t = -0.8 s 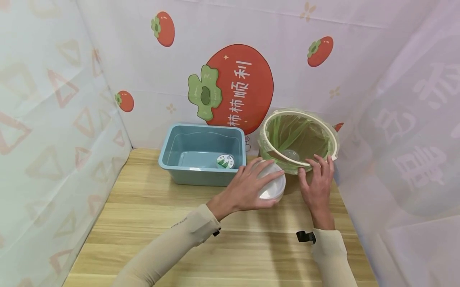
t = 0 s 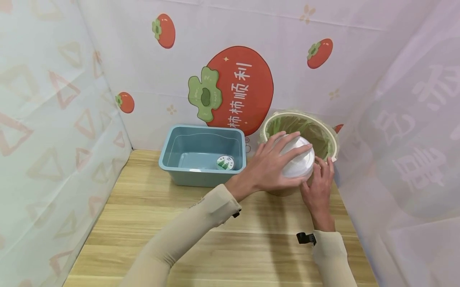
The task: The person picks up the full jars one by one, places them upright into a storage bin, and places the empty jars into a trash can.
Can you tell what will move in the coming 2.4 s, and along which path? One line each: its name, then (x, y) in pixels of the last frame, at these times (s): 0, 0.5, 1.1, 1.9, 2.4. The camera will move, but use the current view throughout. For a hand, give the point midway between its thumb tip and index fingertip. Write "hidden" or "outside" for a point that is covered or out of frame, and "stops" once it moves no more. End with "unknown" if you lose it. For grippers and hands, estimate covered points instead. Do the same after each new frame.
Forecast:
clear plastic jar with white lid: (296, 159) (307, 145) (310, 139) (298, 142) hidden
left hand: (309, 163) (319, 147) (323, 138) (307, 142) (304, 142)

